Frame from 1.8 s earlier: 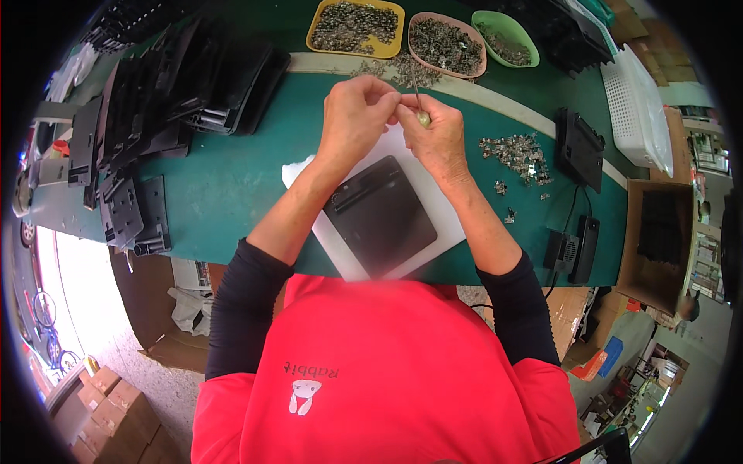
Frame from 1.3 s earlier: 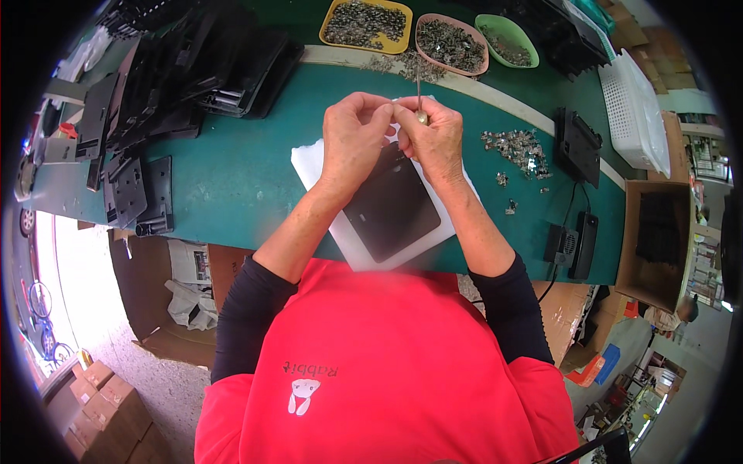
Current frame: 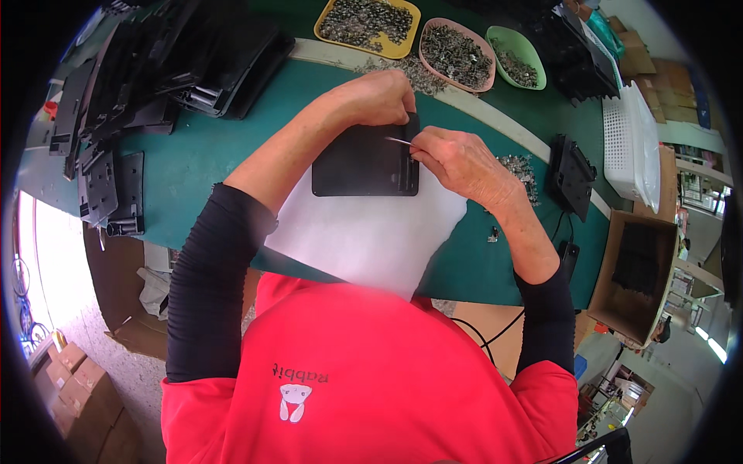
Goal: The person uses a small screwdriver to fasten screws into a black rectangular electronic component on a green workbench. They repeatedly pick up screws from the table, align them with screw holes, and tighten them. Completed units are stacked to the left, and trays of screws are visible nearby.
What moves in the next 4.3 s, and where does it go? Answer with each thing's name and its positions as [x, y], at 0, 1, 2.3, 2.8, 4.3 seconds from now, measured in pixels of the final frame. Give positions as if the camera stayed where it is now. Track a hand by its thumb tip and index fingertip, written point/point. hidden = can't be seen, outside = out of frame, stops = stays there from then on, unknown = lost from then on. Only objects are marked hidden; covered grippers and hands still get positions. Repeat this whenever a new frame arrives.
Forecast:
small yellow-handled screwdriver: [409, 144] [418, 160] hidden hidden [402, 151]
black rectangular plastic plate: [366, 154] [358, 176] [349, 180] [351, 168] [346, 174]
left hand: [401, 121]/[406, 112] [371, 130]/[368, 106] [379, 150]/[370, 117] [373, 143]/[367, 115] [346, 120]/[347, 117]
right hand: [418, 156]/[421, 149] [436, 180]/[424, 161] [412, 194]/[411, 169] [411, 167]/[406, 160] [396, 155]/[401, 154]

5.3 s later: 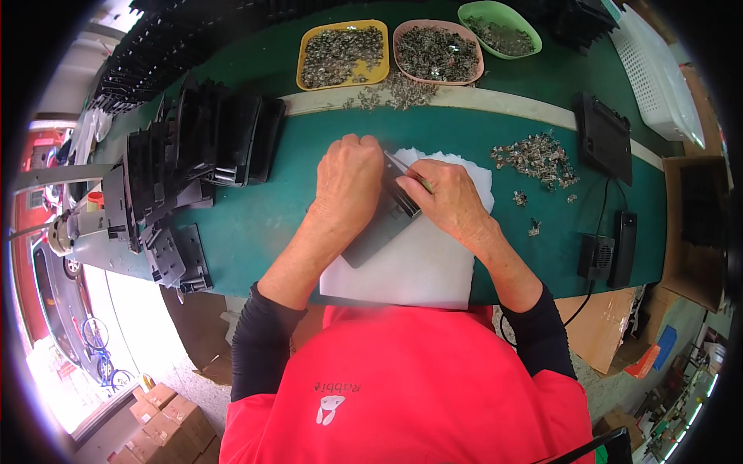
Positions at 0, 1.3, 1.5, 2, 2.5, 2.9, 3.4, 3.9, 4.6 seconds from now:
small yellow-handled screwdriver: [412, 175] [381, 199] [381, 197] [382, 196] [414, 194] [449, 193] [408, 229] [408, 235] [462, 211]
black rectangular plastic plate: [371, 211] [383, 236] [383, 237] [386, 237] [389, 232] [353, 226] [353, 216] stops
left hand: [365, 163]/[364, 158] [362, 194]/[363, 187] [361, 194]/[364, 188] [364, 194]/[364, 188] [370, 190]/[366, 182] [389, 255]/[409, 242] [389, 242]/[383, 229] [390, 247]/[387, 244] [397, 236]/[384, 233]
right hand: [406, 183]/[416, 180] [408, 221]/[390, 197] [409, 222]/[390, 197] [413, 221]/[391, 195] [407, 212]/[399, 199] [452, 213]/[449, 202] [417, 237]/[431, 238] [422, 243]/[426, 243] [446, 213]/[437, 204]

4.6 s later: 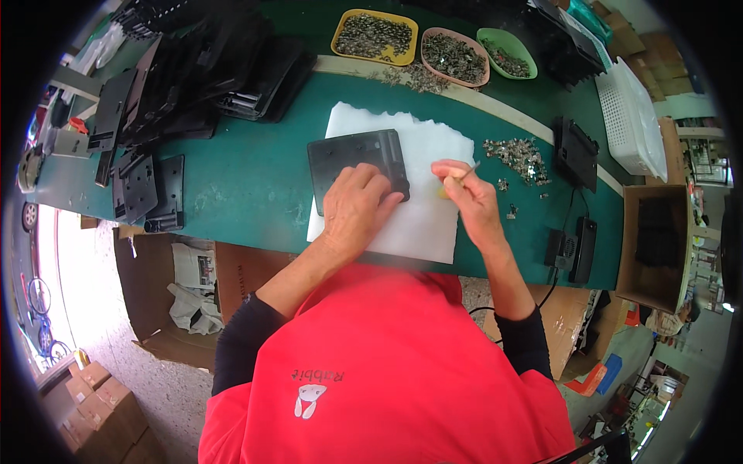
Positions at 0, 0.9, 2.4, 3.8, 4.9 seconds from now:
small yellow-handled screwdriver: [457, 181] [418, 133] [387, 145] hidden hidden
black rectangular plastic plate: [358, 171] [358, 173] [359, 171] [536, 205] [614, 178]
left hand: [392, 199]/[382, 192] [393, 201]/[387, 191] [395, 200]/[395, 173] [527, 239]/[553, 224] [153, 186]/[125, 187]
right hand: [443, 181]/[436, 173] [399, 139]/[406, 137] [389, 145]/[388, 135] [522, 184]/[502, 169] [626, 170]/[626, 167]

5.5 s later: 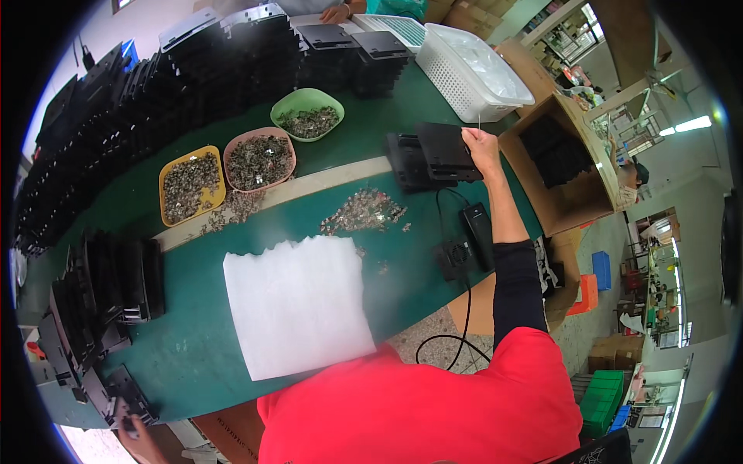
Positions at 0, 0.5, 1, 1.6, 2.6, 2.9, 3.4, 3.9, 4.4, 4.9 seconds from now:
small yellow-handled screwdriver: [479, 131] [441, 179] [388, 244] [383, 220] [359, 271] [350, 291] [324, 289] [315, 258] [317, 262] [310, 265]
black rectangular plastic plate: [448, 151] [425, 150] stops
black rectangular plastic plate: [102, 398] [236, 325] [278, 306] [280, 314] [276, 321] [268, 322] [268, 322] [277, 318] stops
small metal clip: hidden hidden hidden [368, 223] [366, 229] [318, 291] [300, 309] [302, 275] [304, 278] [298, 274]
left hand: [132, 413]/[121, 410] [204, 357]/[233, 308] [256, 328]/[258, 311] [264, 336]/[243, 318] [253, 332]/[235, 315] [302, 310]/[305, 308] [294, 309]/[296, 311] [302, 325]/[290, 303] [303, 324]/[291, 303] [295, 323]/[287, 306]
right hand: [462, 132]/[460, 131] [452, 127]/[456, 132] [381, 255]/[383, 248] [371, 230]/[379, 231] [370, 233]/[376, 229] [328, 294]/[330, 288] [303, 307]/[307, 308] [304, 272]/[310, 273] stops

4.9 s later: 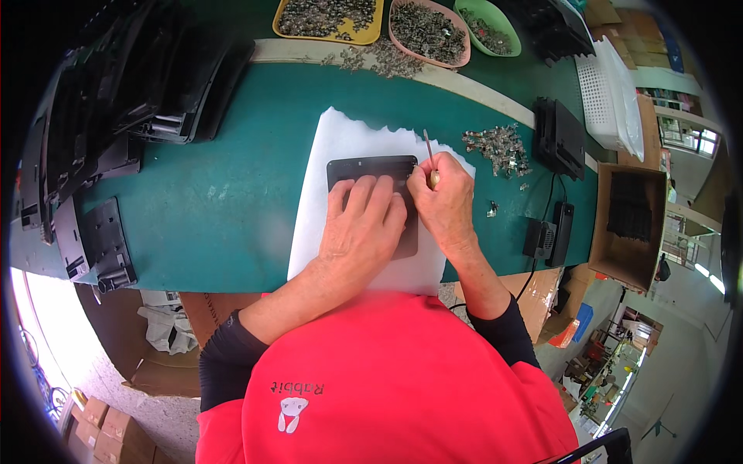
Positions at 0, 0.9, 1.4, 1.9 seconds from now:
small yellow-handled screwdriver: [432, 168] [404, 157] [385, 174] [383, 177]
black rectangular plastic plate: [373, 206] [360, 220] stops
left hand: [387, 222]/[393, 199] [374, 222]/[369, 193] stops
right hand: [418, 169]/[427, 171] [418, 178]/[407, 158] [405, 209]/[394, 184] [408, 205]/[392, 173]

